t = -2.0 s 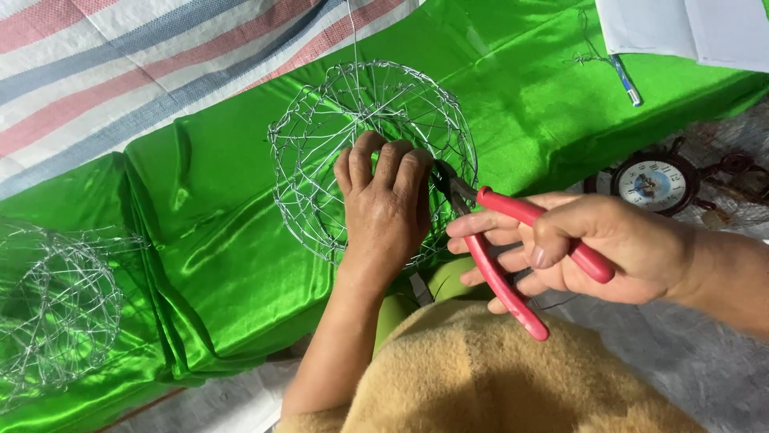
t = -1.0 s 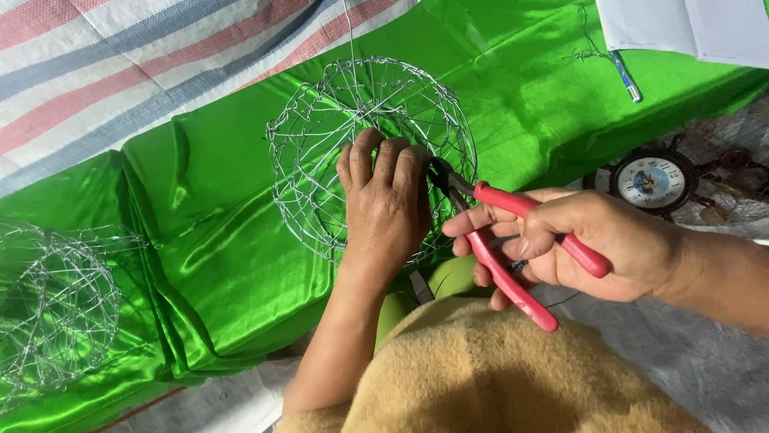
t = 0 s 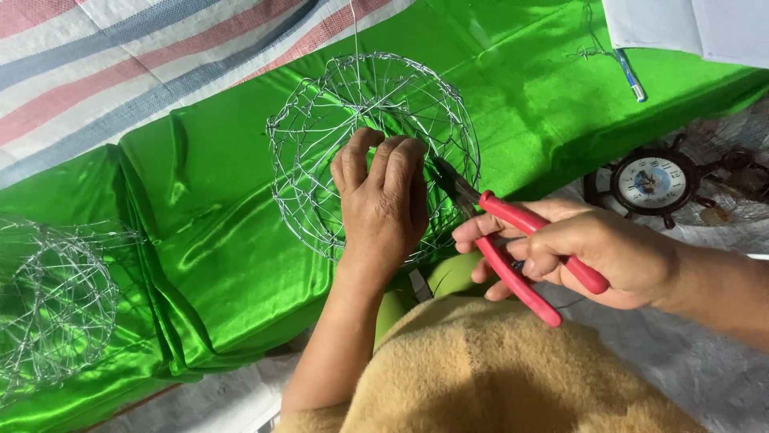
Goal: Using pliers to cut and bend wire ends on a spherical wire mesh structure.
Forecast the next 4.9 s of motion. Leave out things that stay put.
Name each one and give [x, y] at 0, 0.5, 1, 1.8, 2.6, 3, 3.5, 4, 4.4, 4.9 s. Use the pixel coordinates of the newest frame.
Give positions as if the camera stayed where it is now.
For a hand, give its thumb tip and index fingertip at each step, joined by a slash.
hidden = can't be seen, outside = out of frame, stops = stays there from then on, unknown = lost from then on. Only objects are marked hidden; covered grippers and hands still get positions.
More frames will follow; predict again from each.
red-handled cutting pliers: [500, 229] [503, 243] [509, 232] [507, 226] [516, 228] [519, 206] [514, 220] [502, 217] [502, 236] [509, 230]
spherical wire mesh frame: [373, 158] [373, 157] [371, 157] [377, 158] [367, 156] [355, 157] [346, 162] stops
left hand: [411, 160]/[419, 152] [411, 160]/[416, 153] [410, 163]/[417, 154] [425, 163]/[430, 161] [412, 156]/[421, 139] [362, 151]/[337, 119] [343, 168]/[332, 129] [348, 167]/[338, 138] stops
right hand: [530, 264]/[459, 243] [550, 287]/[464, 248] [567, 262]/[468, 233] [512, 250]/[486, 253] [577, 270]/[482, 233] [533, 259]/[502, 229] [554, 270]/[491, 219] [542, 260]/[483, 225] [546, 279]/[481, 239] [560, 270]/[501, 247]

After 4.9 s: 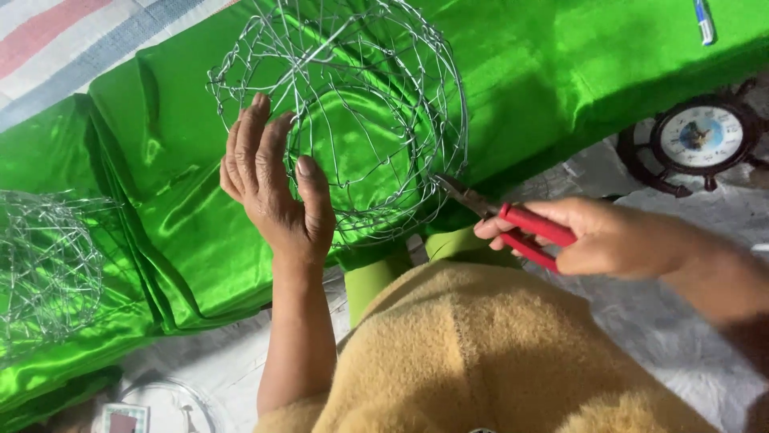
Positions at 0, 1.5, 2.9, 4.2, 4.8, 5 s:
red-handled cutting pliers: [499, 219] [519, 201] [463, 3] [456, 26] stops
spherical wire mesh frame: [341, 118] [345, 111] [320, 81] [348, 104] [358, 108] [358, 110]
left hand: [302, 159]/[294, 118] [312, 151]/[305, 110] [586, 354]/[622, 309] [274, 194]/[273, 197] [278, 211]/[252, 178] [292, 198]/[287, 188]
right hand: [550, 271]/[488, 237] [577, 252]/[512, 235] [449, 45]/[465, 16] [457, 25]/[466, 29] [456, 26]/[464, 27] [453, 30]/[458, 33]

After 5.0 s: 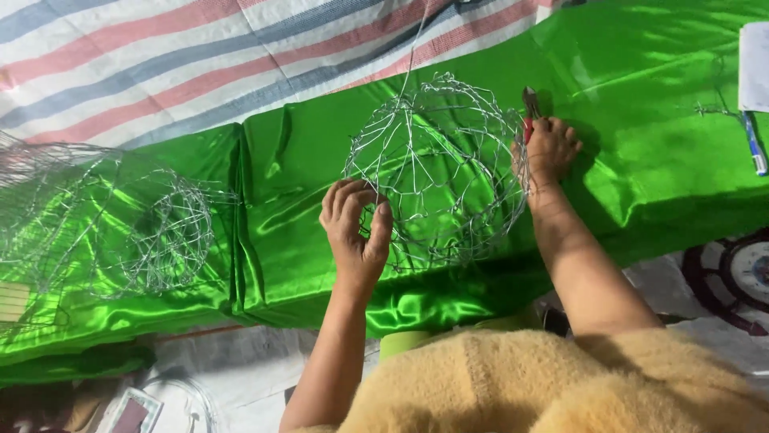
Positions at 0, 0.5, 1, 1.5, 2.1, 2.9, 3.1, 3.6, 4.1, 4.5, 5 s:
red-handled cutting pliers: [532, 120] [526, 124] [529, 121] [526, 121] [498, 122] [498, 122] [498, 122] [520, 123] [556, 121] [552, 177] [501, 234]
spherical wire mesh frame: [437, 170] [428, 175] [423, 162] [422, 158] [428, 163] [430, 167] [435, 164] [428, 168] [426, 167] [423, 161] [428, 161]
left hand: [387, 206]/[384, 200] [366, 204]/[349, 196] [349, 167]/[338, 146] [420, 155]/[403, 155] [417, 189]/[407, 192] [403, 186]/[404, 187] [399, 182]/[402, 185] [404, 185]/[400, 187] [405, 177]/[408, 159] [406, 174]/[423, 160] [407, 174]/[416, 162]
right hand: [528, 126]/[531, 129] [528, 128]/[531, 131] [516, 145]/[532, 131] [526, 121]/[534, 112] [423, 162]/[428, 160] [429, 190]/[424, 152] [513, 130]/[517, 112] [528, 140]/[534, 142] [566, 148]/[568, 143] [546, 252]/[559, 224] [531, 315]/[485, 252]

